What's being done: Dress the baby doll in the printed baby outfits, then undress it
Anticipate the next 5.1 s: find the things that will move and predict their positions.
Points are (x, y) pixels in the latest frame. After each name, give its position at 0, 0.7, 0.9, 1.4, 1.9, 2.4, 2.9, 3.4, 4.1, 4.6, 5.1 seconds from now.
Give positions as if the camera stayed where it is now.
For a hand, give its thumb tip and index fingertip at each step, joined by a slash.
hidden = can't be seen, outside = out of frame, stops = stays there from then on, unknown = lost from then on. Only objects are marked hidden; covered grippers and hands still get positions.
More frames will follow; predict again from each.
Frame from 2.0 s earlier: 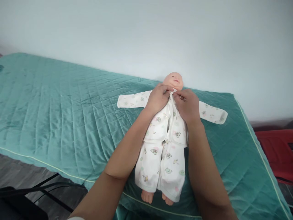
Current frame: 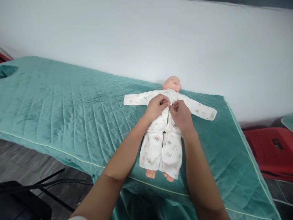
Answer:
left hand: (169, 103)/(169, 103) (170, 101)/(172, 102) (171, 100)/(171, 101) (168, 101)/(169, 98) (168, 102)/(167, 99) (168, 102)/(169, 100) (168, 114)/(166, 113) stops
right hand: (171, 106)/(174, 106) (175, 102)/(175, 103) (174, 102)/(174, 102) (169, 104)/(169, 102) (167, 106)/(169, 102) (168, 107)/(168, 101) (170, 115)/(176, 116) (170, 111)/(178, 119) (169, 111)/(172, 119) (168, 109)/(169, 118) (170, 106)/(171, 113)

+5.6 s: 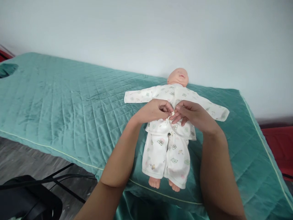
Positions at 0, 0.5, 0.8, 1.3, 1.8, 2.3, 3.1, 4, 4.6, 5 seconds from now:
left hand: (171, 116)/(172, 114) (170, 116)/(173, 108) (167, 106)/(166, 104) (136, 105)/(140, 93) (125, 101)/(128, 95) (153, 131)/(161, 125) (149, 160)/(155, 153) (157, 191)/(159, 185) (168, 191)/(169, 191) (147, 168)/(150, 165)
right hand: (175, 106)/(177, 114) (173, 115)/(176, 113) (184, 103)/(184, 104) (198, 106)/(198, 98) (213, 115)/(218, 109) (177, 142)/(171, 129) (175, 169)/(173, 166) (182, 196)/(180, 183) (197, 206)/(192, 209) (201, 170)/(200, 168)

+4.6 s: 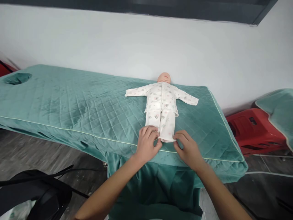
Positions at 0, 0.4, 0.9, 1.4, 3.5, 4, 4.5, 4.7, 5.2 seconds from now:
white baby garment with teal print: (18, 210) (18, 210) hidden hidden hidden (4, 144) (177, 120) (207, 104) (214, 124)
left hand: (159, 138)/(160, 137) (146, 127)/(148, 124) (146, 112)/(150, 110) (148, 113)/(152, 109) unknown
right hand: (176, 141)/(173, 141) (178, 125)/(178, 126) (164, 112)/(166, 111) (166, 111)/(166, 112) (176, 109)/(177, 108) (170, 109)/(175, 99) unknown

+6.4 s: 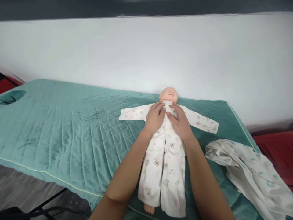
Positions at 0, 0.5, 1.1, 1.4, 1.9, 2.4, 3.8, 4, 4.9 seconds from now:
left hand: (164, 109)/(167, 105) (164, 109)/(169, 105) (165, 114)/(168, 114) (166, 117)/(169, 115) (167, 118)/(167, 119) (166, 122)/(169, 121) (165, 129)/(163, 128) (152, 113)/(153, 114) (151, 111)/(152, 105)
right hand: (168, 113)/(168, 108) (168, 113)/(167, 108) (171, 115)/(172, 112) (170, 117)/(172, 111) (171, 117)/(171, 112) (169, 130)/(171, 116) (179, 123)/(180, 124) (190, 117)/(190, 119) (184, 116)/(181, 109)

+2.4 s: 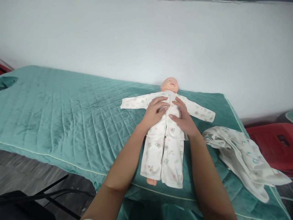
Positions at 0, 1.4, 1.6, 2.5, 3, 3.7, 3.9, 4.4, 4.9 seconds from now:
left hand: (167, 108)/(170, 108) (166, 114)/(164, 114) (155, 99)/(156, 101) (152, 100)/(153, 95) (141, 97)/(143, 95) (141, 97)/(143, 97) (138, 97)/(141, 93) (135, 100)/(139, 92) (140, 101)/(141, 94)
right hand: (170, 116)/(172, 103) (180, 109)/(180, 110) (190, 104)/(190, 106) (184, 105)/(181, 99) (191, 101)/(187, 99) (144, 103)/(144, 99) (148, 100)/(148, 98) (149, 98)/(149, 95) (161, 92)/(159, 87)

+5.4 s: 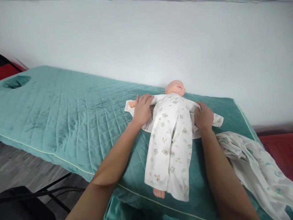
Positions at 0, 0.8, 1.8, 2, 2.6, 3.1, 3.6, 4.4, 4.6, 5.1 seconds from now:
baby doll: (172, 125) hidden (167, 123) (165, 121) (165, 125) (170, 126) (168, 126) stops
white printed baby shirt: (173, 116) (177, 117) (182, 118) (181, 117) (173, 116) stops
white printed baby pants: (171, 145) (171, 145) (171, 145) (171, 145) (171, 145) (171, 145) (165, 142) (164, 152) (165, 154) (166, 143)
right hand: (197, 108)/(196, 102) (199, 107)/(197, 106) (204, 108)/(202, 108) (205, 108)/(205, 108) (211, 109)/(215, 106) (192, 107)/(190, 102) (173, 110)/(176, 97) (176, 114)/(178, 117) (181, 111)/(183, 121) (180, 101)/(186, 112)

